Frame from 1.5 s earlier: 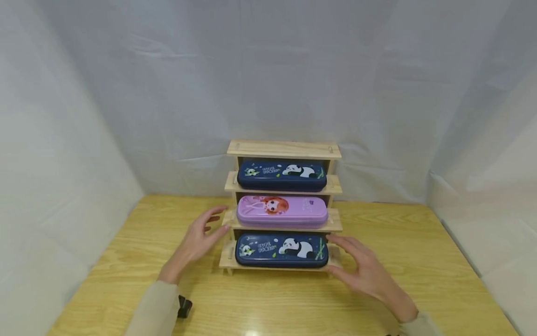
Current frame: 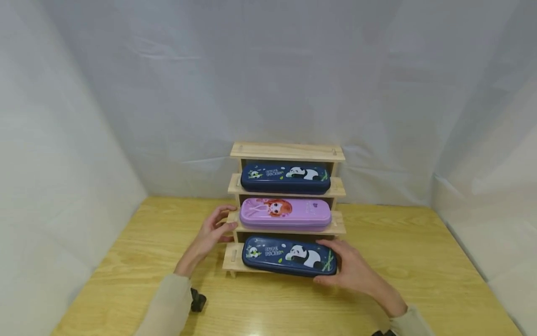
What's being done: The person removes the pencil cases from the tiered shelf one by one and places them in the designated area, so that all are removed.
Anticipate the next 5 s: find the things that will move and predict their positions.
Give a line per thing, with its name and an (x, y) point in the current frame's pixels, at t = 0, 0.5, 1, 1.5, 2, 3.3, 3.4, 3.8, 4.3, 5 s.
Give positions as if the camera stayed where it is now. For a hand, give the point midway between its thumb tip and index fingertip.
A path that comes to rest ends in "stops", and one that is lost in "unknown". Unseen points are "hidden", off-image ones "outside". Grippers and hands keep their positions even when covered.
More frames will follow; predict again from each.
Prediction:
dark blue panda pencil case: (289, 257) (299, 258) (313, 257) (326, 257) (343, 257) (379, 263) (383, 264) (399, 259) (400, 246) (398, 233)
right hand: (307, 257) (314, 259) (328, 258) (341, 257) (357, 258) (397, 263) (401, 263) (418, 260) (417, 252) (406, 240)

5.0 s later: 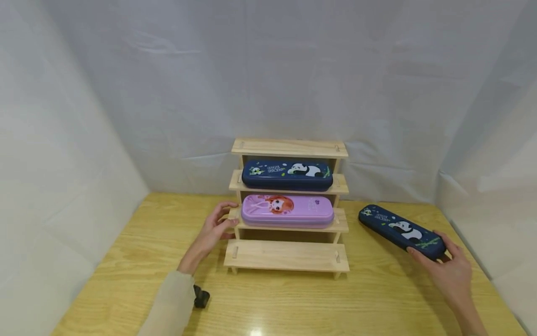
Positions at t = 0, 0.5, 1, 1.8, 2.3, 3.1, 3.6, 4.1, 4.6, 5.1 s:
dark blue panda pencil case: (401, 231) (387, 230) (374, 232) (365, 229) (366, 250) stops
right hand: (409, 238) (398, 241) (378, 247) (368, 247) (367, 231) (332, 216) (318, 208) (312, 209) (309, 212) (312, 215)

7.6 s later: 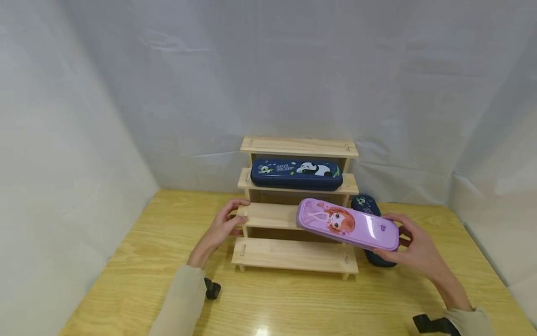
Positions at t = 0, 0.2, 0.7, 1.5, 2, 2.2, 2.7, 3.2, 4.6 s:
purple cartoon girl pencil case: (347, 224) (352, 226) (362, 226) (381, 229) (397, 229) (401, 229) (412, 228) (423, 225) (421, 230)
right hand: (366, 232) (371, 234) (380, 236) (401, 240) (416, 243) (421, 244) (429, 246) (434, 243) (430, 241)

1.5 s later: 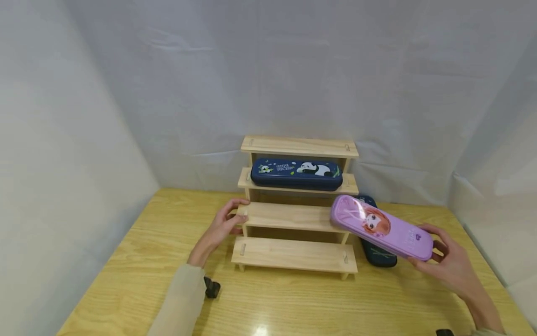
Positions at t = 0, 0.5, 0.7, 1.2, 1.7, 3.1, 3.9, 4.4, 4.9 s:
purple cartoon girl pencil case: (381, 229) (397, 229) (401, 229) (413, 228) (423, 226) (421, 230) (410, 230) (409, 229) (408, 226)
right hand: (400, 240) (415, 243) (420, 244) (428, 246) (433, 244) (429, 241) (414, 248) (414, 245) (413, 227)

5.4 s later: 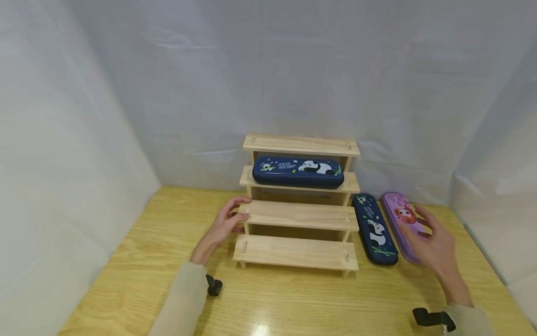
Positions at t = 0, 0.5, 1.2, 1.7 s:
right hand: (394, 213) (378, 202) (355, 187) (338, 180)

